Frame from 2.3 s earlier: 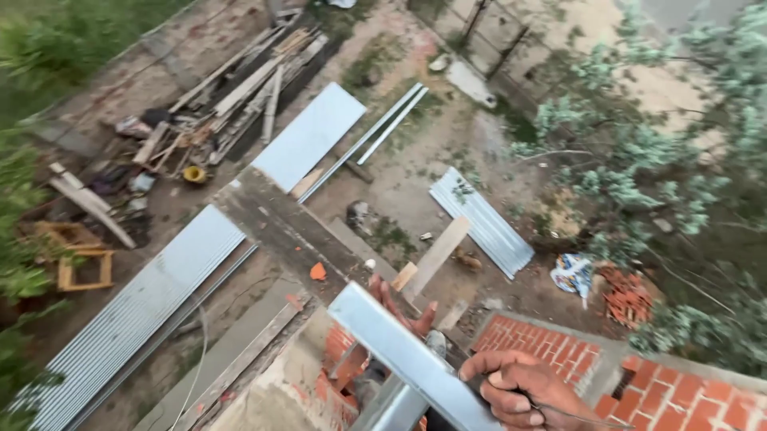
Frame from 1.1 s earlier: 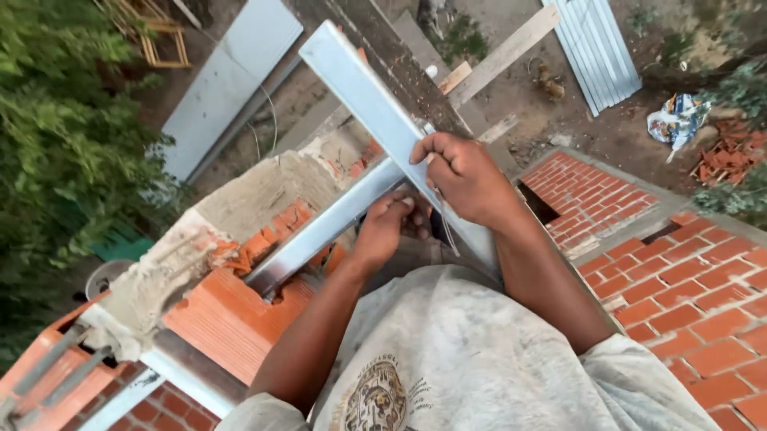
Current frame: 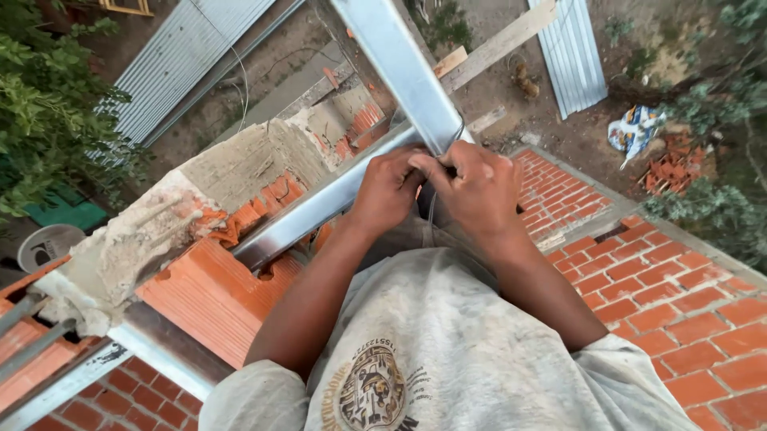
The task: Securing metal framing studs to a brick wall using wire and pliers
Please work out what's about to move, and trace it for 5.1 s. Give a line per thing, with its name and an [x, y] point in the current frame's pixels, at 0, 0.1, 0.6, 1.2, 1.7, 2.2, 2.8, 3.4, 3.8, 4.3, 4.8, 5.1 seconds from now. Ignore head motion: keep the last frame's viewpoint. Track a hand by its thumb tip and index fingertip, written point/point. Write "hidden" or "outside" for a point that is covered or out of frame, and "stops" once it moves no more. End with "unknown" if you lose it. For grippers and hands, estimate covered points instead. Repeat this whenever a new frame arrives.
left hand: [429, 166]/[430, 173] [428, 163]/[432, 172] [421, 170]/[429, 167] [419, 167]/[427, 167] [413, 179]/[422, 174] [423, 176]/[432, 162] [420, 176]/[429, 166] [429, 170]/[435, 157] [444, 169]/[440, 138] [440, 168]/[435, 145] [439, 177]/[441, 158] [428, 165]/[429, 151]
right hand: [427, 154]/[450, 162] [427, 160]/[449, 160] [426, 177]/[435, 171] [422, 179]/[450, 92] [429, 180]/[451, 97] [429, 182]/[450, 100] [437, 176]/[461, 93] [450, 150]/[458, 102] [438, 161]/[449, 91] [444, 189]/[443, 101] [443, 160]/[462, 91] [427, 165]/[440, 94]

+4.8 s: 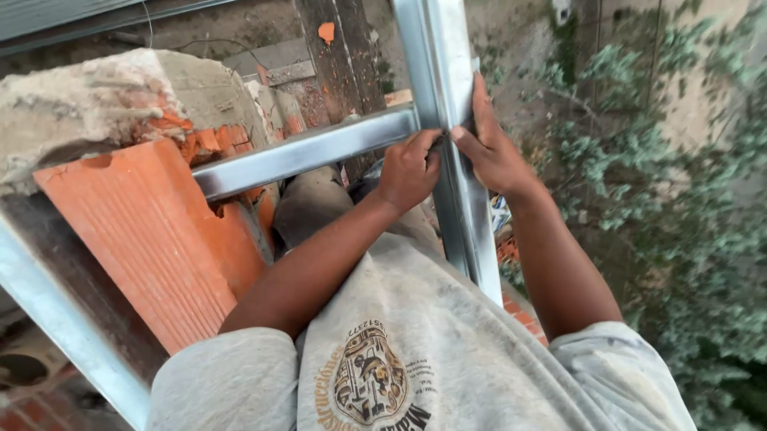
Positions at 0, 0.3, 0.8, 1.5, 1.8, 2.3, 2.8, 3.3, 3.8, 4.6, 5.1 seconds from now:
thin dark tie wire: [445, 135] [440, 133] [434, 134] [427, 135] [433, 135] [428, 136] [417, 142] [437, 136] [430, 142] [435, 142] [423, 143]
left hand: [433, 154]/[441, 137] [431, 138]/[434, 127] [412, 154]/[429, 139] [422, 134]/[423, 123] [404, 156]/[421, 128] [412, 148]/[416, 144] [395, 151]/[408, 149] [432, 132]/[410, 149] [426, 141]/[404, 163] [425, 148]/[419, 147] [406, 163]/[417, 143]
right hand: [453, 133]/[478, 84] [437, 134]/[466, 77] [435, 133]/[464, 80] [435, 142]/[464, 79] [436, 143]/[465, 81] [434, 162]/[462, 83] [426, 163]/[466, 84] [428, 145]/[466, 81] [427, 151]/[456, 96] [433, 156]/[452, 99] [432, 158]/[447, 105]

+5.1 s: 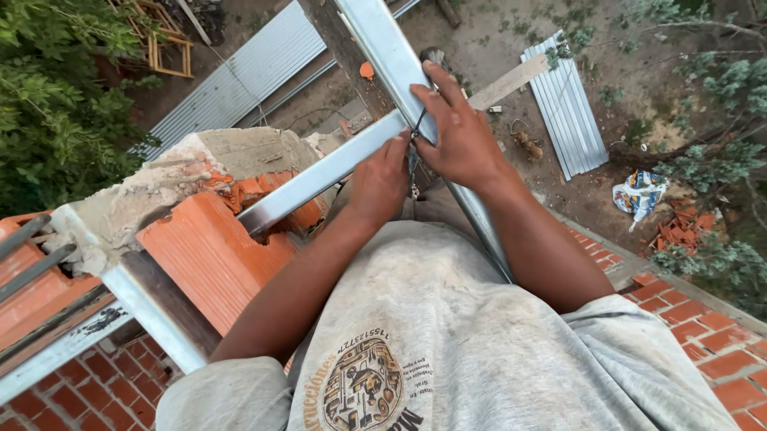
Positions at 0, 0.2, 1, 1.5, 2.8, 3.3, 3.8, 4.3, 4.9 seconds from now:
thin dark tie wire: [415, 132] [417, 130] [414, 128] [412, 120] [418, 123] [411, 121] [419, 116] [422, 119] [425, 130]
left hand: [404, 156]/[408, 134] [409, 158]/[411, 132] [401, 143]/[409, 126] [394, 143]/[403, 126] [411, 148]/[406, 141] [405, 141]/[396, 146] [411, 137]/[415, 134] [415, 120]/[421, 135] [409, 138]/[422, 138]
right hand: [418, 143]/[414, 87] [418, 142]/[415, 88] [413, 150]/[414, 145] [417, 137]/[410, 133] [418, 126]/[419, 86] [417, 125]/[432, 71] [431, 96]/[430, 63] [421, 103]/[427, 66] [409, 111]/[416, 58]

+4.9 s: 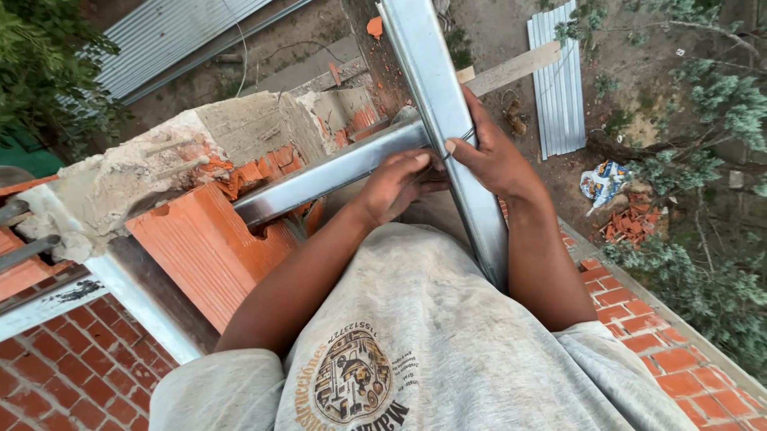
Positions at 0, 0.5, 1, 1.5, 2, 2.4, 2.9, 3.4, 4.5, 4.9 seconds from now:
thin dark tie wire: [446, 154] [445, 159] [443, 163] [447, 156] [437, 155] [428, 159] [440, 135] [438, 144] [430, 152] [432, 148]
long-handled steel pincer pliers: [17, 237] [17, 237] [17, 237] [17, 237] [17, 237] [17, 237] [17, 237] [17, 237] [339, 263] [333, 182]
left hand: [429, 160]/[441, 162] [414, 185]/[425, 157] [428, 164]/[442, 164] [439, 161]/[443, 154] [436, 153]/[440, 147] [437, 153]/[438, 151] [444, 142]/[448, 130] outside [340, 283]/[350, 264] [336, 214]/[339, 214]
right hand: [438, 143]/[453, 83] [446, 140]/[459, 89] [447, 138]/[457, 89] [445, 140]/[465, 78] [447, 140]/[444, 106] [442, 161]/[433, 152] [445, 151]/[449, 139] [444, 139]/[447, 129] [438, 146]/[434, 146] [439, 145]/[436, 147]

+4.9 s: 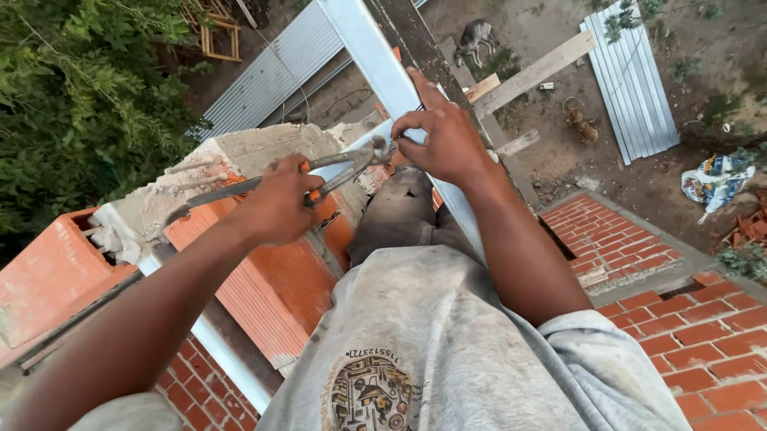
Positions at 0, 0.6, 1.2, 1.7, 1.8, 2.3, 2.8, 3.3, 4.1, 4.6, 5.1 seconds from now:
long-handled steel pincer pliers: [300, 182] [307, 174] [309, 166] [315, 167] [311, 168] [305, 173] [315, 173] [312, 176] [300, 156] [303, 151] [301, 161]
left hand: [311, 212]/[314, 212] [302, 190]/[308, 197] [297, 184]/[304, 186] [303, 186]/[311, 184] [309, 180]/[316, 188] [310, 180]/[318, 168] [312, 181]/[316, 190] [313, 188]/[319, 175] [295, 176]/[316, 179] [299, 173]/[313, 179] [305, 172]/[319, 168]
right hand: [399, 140]/[396, 142] [401, 144]/[393, 117] [404, 146]/[388, 104] [407, 151]/[392, 102] [407, 152]/[392, 101] [404, 156]/[393, 96] [403, 153]/[393, 93] [401, 150]/[394, 97] [401, 155]/[394, 102] [404, 157]/[392, 101] [414, 131]/[396, 127]

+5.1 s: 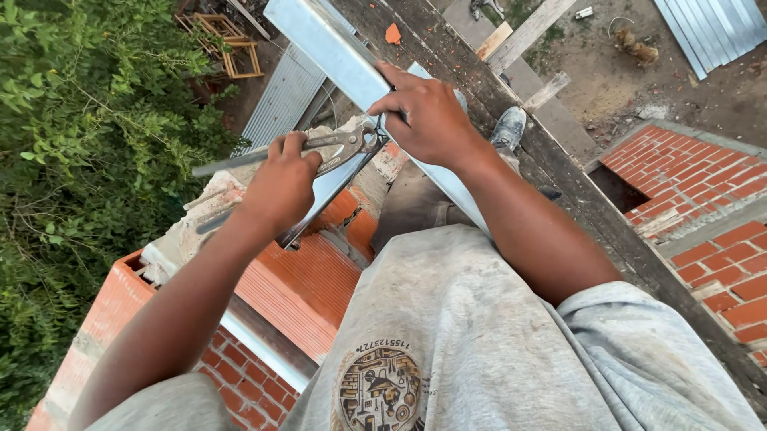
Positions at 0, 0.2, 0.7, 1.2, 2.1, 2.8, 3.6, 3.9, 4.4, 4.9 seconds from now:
thin dark tie wire: [379, 125] [379, 125] [378, 117] [382, 96] [388, 109] [388, 114] [381, 106] [385, 102] [397, 105] [406, 111]
long-handled steel pincer pliers: [291, 168] [295, 179] [315, 200] [306, 202] [312, 220] [308, 195] [312, 210] [322, 222] [318, 210] [302, 138]
left hand: [293, 178]/[308, 171] [306, 173]/[308, 170] [321, 204]/[313, 193] [329, 217]/[334, 208] [283, 300]/[299, 268] [293, 258]/[260, 171] [286, 284]/[300, 255] [277, 279]/[331, 262] [277, 256]/[277, 214] [176, 151]/[256, 88]
right hand: [388, 113]/[370, 113] [392, 111]/[370, 113] [397, 112]/[370, 103] [346, 169]/[320, 153] [316, 197]/[296, 198] [318, 194]/[323, 201] [313, 208]/[291, 209] [311, 207]/[294, 200] [331, 189]/[302, 197] [348, 182]/[324, 154]

